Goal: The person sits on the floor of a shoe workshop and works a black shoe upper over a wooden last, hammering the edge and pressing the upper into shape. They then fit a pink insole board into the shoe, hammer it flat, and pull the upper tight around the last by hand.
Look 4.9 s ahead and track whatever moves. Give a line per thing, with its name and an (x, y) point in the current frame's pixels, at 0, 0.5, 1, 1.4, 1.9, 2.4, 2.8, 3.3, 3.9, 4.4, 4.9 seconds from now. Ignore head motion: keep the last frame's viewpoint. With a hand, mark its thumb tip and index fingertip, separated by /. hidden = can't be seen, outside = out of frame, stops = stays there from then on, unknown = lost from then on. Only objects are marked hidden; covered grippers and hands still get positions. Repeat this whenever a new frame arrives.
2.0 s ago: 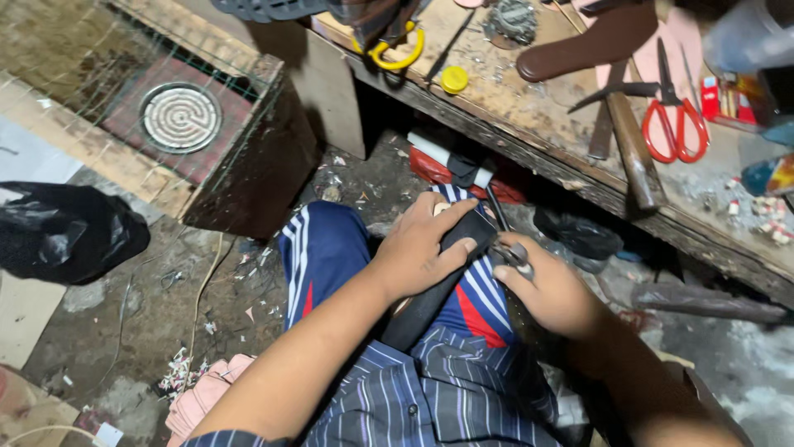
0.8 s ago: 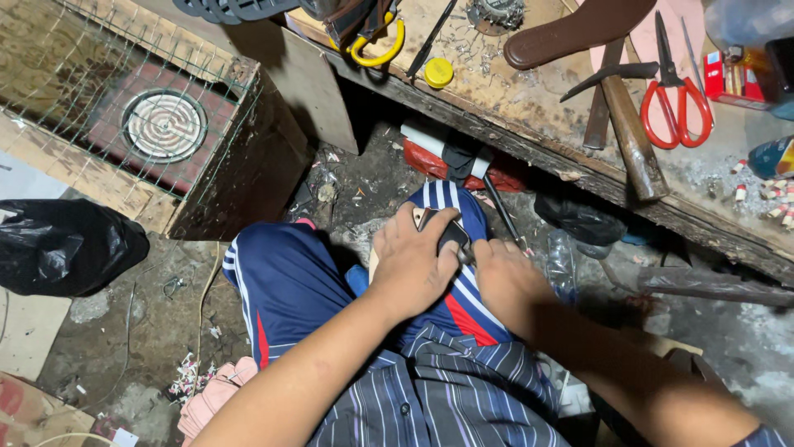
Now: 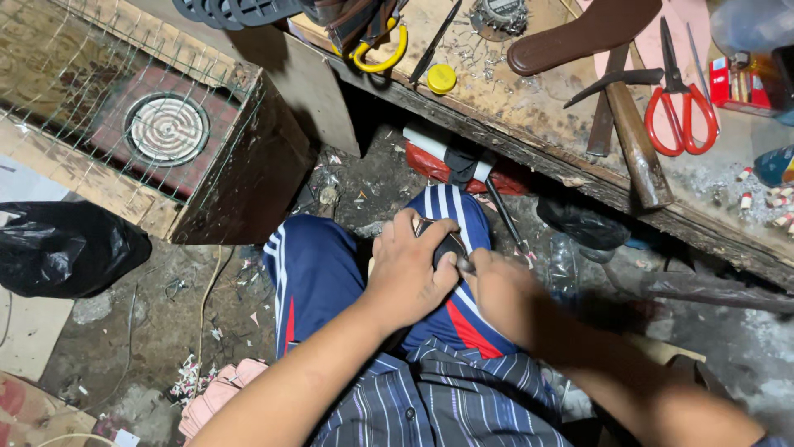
black shoe on wooden last: (443, 246) (417, 250) (373, 229) (357, 223) (337, 213) (326, 219) (322, 233) (356, 182) (347, 186) stops
gray-handled pincers: (466, 266) (441, 259) (386, 240) (370, 219) (331, 202) (360, 238) (406, 248) (391, 230) stops
wooden-handled hammer: (633, 132) (633, 132) (633, 132) (633, 132) (633, 132) (633, 132) (633, 132) (614, 53) (516, 181) (484, 137) (526, 195)
left hand: (450, 265)/(453, 226) (426, 270)/(426, 223) (378, 239)/(376, 197) (362, 236)/(363, 191) (341, 221)/(337, 186) (330, 216)/(327, 186) (316, 208)/(304, 185) (381, 190)/(347, 117) (372, 216)/(351, 164) (377, 214)/(362, 155) (380, 210)/(363, 156)
right hand: (471, 270)/(482, 266) (449, 287)/(453, 263) (417, 279)/(413, 250) (416, 273)/(431, 256) (380, 256)/(381, 236) (406, 284)/(411, 268) (445, 294)/(426, 252) (605, 91)/(639, 68) (514, 235)/(511, 232) (495, 203)/(494, 206) (467, 231)/(462, 204)

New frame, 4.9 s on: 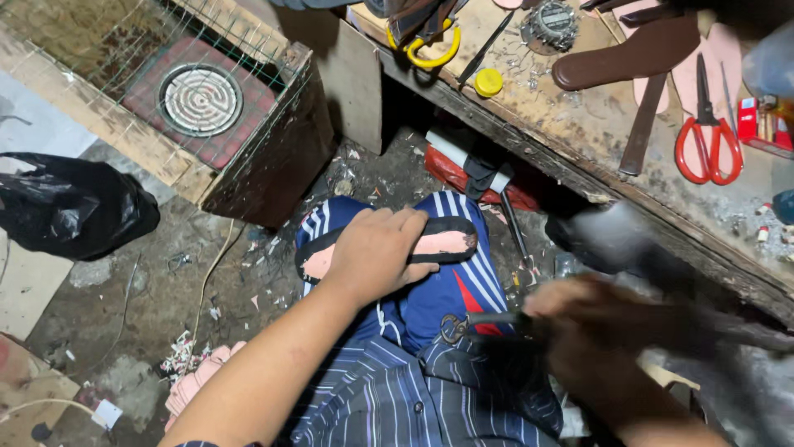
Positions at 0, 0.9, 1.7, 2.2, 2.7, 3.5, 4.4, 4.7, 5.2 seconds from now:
black shoe on wooden last: (403, 247) (401, 236) (413, 219) (372, 231) (351, 243) (326, 274) (400, 218) (384, 229) (402, 232)
wooden-handled hammer: (608, 304) (586, 256) (585, 230) (559, 266) (538, 246) (433, 242) (564, 291) (467, 242) (493, 245)
left hand: (433, 272)/(423, 218) (429, 264)/(414, 210) (451, 245)/(443, 182) (406, 264)/(381, 188) (373, 277)/(338, 206) (285, 203)/(332, 201) (314, 182)/(335, 186) (302, 195)/(324, 201) (399, 249)/(370, 231)
right hand: (527, 312)/(524, 286) (537, 275)/(539, 256) (570, 275)/(580, 229) (522, 281)/(521, 223) (519, 276)/(518, 241) (454, 280)/(448, 220) (456, 272)/(462, 248) (462, 270)/(475, 256) (500, 271)/(505, 236)

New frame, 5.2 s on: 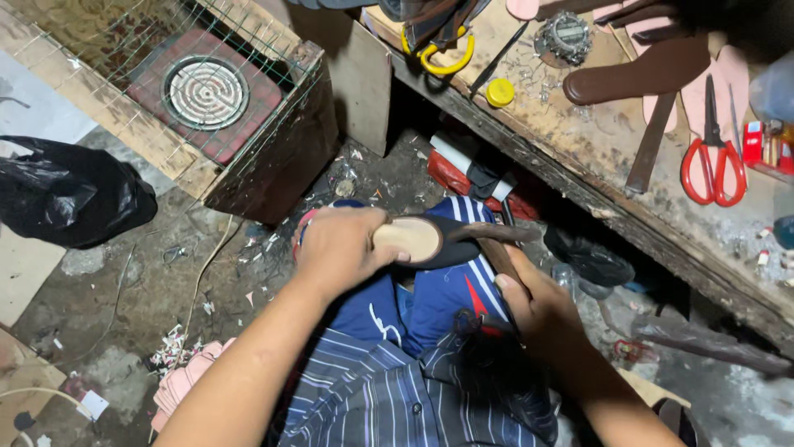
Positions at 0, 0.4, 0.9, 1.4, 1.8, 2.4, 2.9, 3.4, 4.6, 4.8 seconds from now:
black shoe on wooden last: (409, 241) (399, 247) (403, 223) (405, 235) (406, 232) (398, 205) (408, 253) (406, 241) (372, 243) (341, 225)
wooden-handled hammer: (500, 258) (473, 225) (486, 259) (515, 249) (542, 239) (496, 247) (552, 240) (496, 230) (679, 168) (681, 188)
left hand: (406, 258)/(377, 238) (403, 264)/(378, 235) (405, 227)/(376, 209) (404, 252)/(371, 237) (405, 246)/(379, 224) (407, 171)/(370, 179) (404, 300)/(375, 213) (377, 257)/(400, 214) (328, 249)/(387, 219) (299, 245)/(336, 211)
right hand: (505, 284)/(510, 249) (484, 249)/(483, 210) (493, 282)/(496, 263) (515, 265)/(521, 239) (538, 263)/(536, 232) (492, 267)/(497, 238) (548, 267)/(549, 228) (493, 266)/(499, 226) (652, 195)/(685, 172) (570, 241)/(580, 234)

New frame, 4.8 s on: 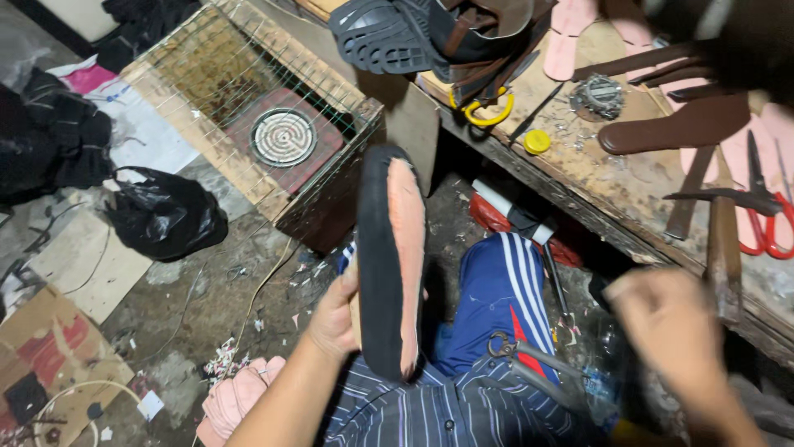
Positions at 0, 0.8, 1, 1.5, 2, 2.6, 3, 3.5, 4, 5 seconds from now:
black shoe on wooden last: (391, 263) (357, 284) (367, 291) (374, 293) (379, 289) (383, 290) (378, 287) (350, 287) (379, 313) (386, 334)
gray-handled pincers: (531, 363) (418, 330) (420, 332) (430, 319) (436, 314) (425, 323) (482, 317) (643, 165) (646, 185) (646, 185)
left hand: (354, 278)/(387, 251) (349, 248)/(385, 231) (356, 254)/(402, 244) (387, 247)/(413, 249) (386, 239)/(413, 238) (395, 241)/(417, 238) (379, 232)/(398, 225) (330, 248)/(342, 228) (281, 222)/(320, 228) (383, 256)/(374, 233)
right hand: (616, 296)/(628, 290) (422, 335)/(401, 335) (420, 329)/(408, 337) (413, 324)/(411, 329) (422, 317)/(414, 323) (429, 327)/(411, 319) (469, 316)/(459, 312) (622, 179)/(665, 140) (429, 314)/(405, 311) outside

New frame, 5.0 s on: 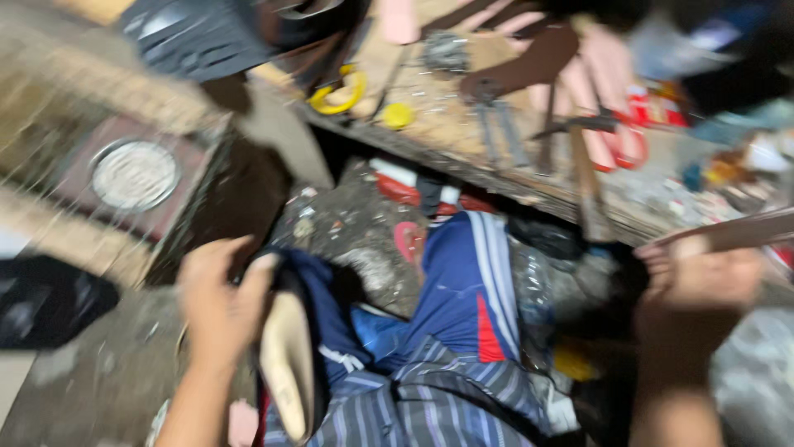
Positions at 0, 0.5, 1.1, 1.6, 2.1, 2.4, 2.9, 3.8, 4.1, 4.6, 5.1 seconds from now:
black shoe on wooden last: (290, 348) (264, 346) (264, 346) (264, 346) (264, 346) (268, 351) (290, 354) (294, 305) stops
black strap with brown edges: (726, 235) (301, 307) (293, 314) (302, 263) (281, 320) (293, 324) (338, 343) (339, 299) (325, 275) (339, 301) (336, 301)
left hand: (268, 268)/(251, 246) (223, 311)/(233, 303) (235, 349)/(234, 327) (312, 371)/(296, 362) (226, 336)/(238, 332) (258, 356)/(269, 349) (276, 365)/(301, 344) (347, 318)/(316, 259) (344, 325)/(311, 265) (344, 324)/(320, 272) (343, 323)/(321, 276)
right hand: (663, 249)/(660, 247) (389, 291)/(382, 297) (364, 309)/(353, 304) (324, 324)/(310, 323) (347, 312)/(350, 321) (336, 339)/(327, 351) (374, 335)/(362, 338) (365, 283)/(355, 267) (341, 271)/(333, 262) (353, 278)/(340, 271) (354, 282)/(339, 277)

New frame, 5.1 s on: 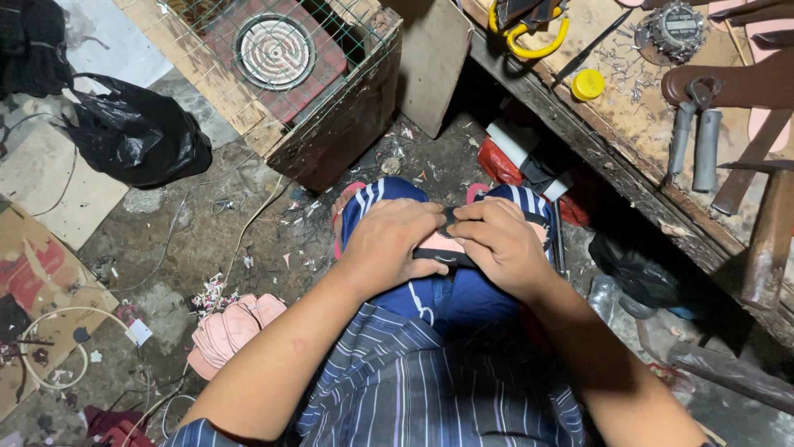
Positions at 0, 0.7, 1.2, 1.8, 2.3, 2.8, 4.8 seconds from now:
black shoe on wooden last: (440, 240) (447, 232) (448, 228) (476, 224) (473, 218) (456, 210) hidden
wooden-handled hammer: (773, 226) (773, 226) (773, 226) (773, 226) outside (498, 248) outside
black strap with brown edges: (443, 253) (449, 246) (441, 243) (443, 226) (444, 219) (441, 213) hidden
left hand: (441, 276)/(440, 224) (438, 258)/(440, 250) (440, 250)/(434, 225) (432, 234)/(428, 227) (444, 255)/(432, 205) (446, 247)/(432, 190) (417, 231)/(454, 232)
right hand: (464, 242)/(453, 231) (468, 247)/(453, 227) (453, 256)/(450, 231) (550, 217)/(556, 194) (786, 217)/(790, 211) (502, 288)/(509, 252) unknown

